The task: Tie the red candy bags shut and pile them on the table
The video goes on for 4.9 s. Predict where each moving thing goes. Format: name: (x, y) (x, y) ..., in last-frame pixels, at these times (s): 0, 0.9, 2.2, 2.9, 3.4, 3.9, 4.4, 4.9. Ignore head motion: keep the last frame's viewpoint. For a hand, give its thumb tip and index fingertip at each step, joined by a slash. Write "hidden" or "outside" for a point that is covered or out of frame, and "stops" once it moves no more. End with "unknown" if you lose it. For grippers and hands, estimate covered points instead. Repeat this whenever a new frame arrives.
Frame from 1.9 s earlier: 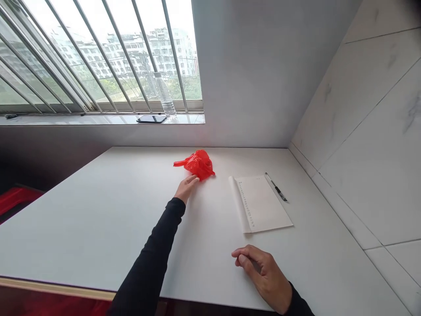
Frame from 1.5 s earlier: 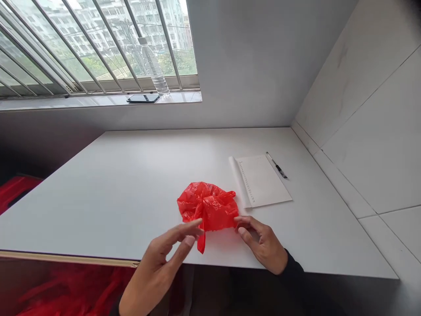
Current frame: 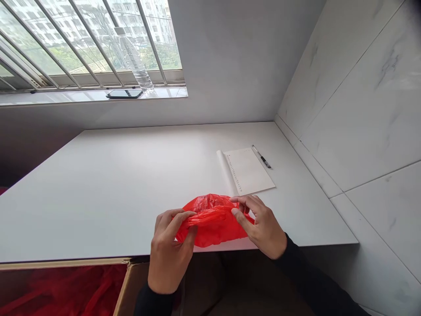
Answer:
red plastic candy bag: (212, 220) (208, 223) (205, 232) (202, 246) (199, 244) (197, 242) stops
left hand: (194, 223)/(197, 214) (165, 225)/(159, 226) (180, 245)/(163, 231) (165, 245)/(157, 224) (163, 242)/(153, 219) (163, 247)/(150, 224) (169, 244)/(156, 220) (169, 242)/(158, 217)
right hand: (235, 209)/(231, 202) (259, 206)/(257, 199) (218, 226)/(221, 235) (221, 230)/(216, 219) (224, 223)/(219, 223) (204, 241)/(194, 229) (216, 234)/(210, 225) (216, 223)/(211, 207)

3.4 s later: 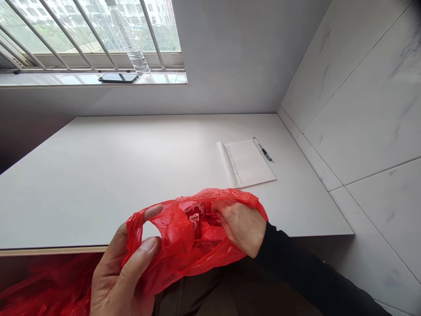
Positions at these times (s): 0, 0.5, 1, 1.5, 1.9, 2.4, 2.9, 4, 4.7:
red plastic candy bag: (199, 233) (196, 232) (196, 233) (196, 230) (201, 231) (198, 226) (210, 219) (241, 281) (221, 252)
left hand: (162, 231)/(151, 208) (162, 237)/(147, 213) (168, 233)/(154, 209) (167, 231)/(156, 206) (167, 232)/(157, 205) (140, 235)/(134, 233) (175, 235)/(152, 211) unknown
right hand: (224, 213)/(218, 214) (203, 231)/(192, 219) (215, 224)/(209, 216) (215, 214)/(209, 198) (228, 223)/(223, 219) (222, 225)/(210, 205) (241, 213)/(235, 200) (234, 262)/(209, 242) (217, 300)/(205, 209)

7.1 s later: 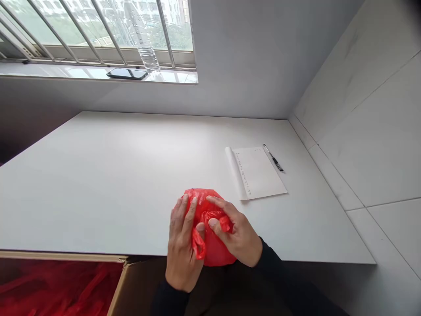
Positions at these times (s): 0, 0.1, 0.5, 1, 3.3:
red plastic candy bag: (209, 226) (202, 228) (207, 238) (208, 248) hidden
left hand: (197, 224)/(194, 200) (203, 224)/(201, 200) (207, 232)/(204, 207) (165, 243)/(180, 223) (115, 284)/(106, 272)
right hand: (213, 218)/(209, 200) (210, 225)/(203, 204) (215, 233)/(203, 214) (227, 225)/(221, 210) (216, 234)/(214, 230)

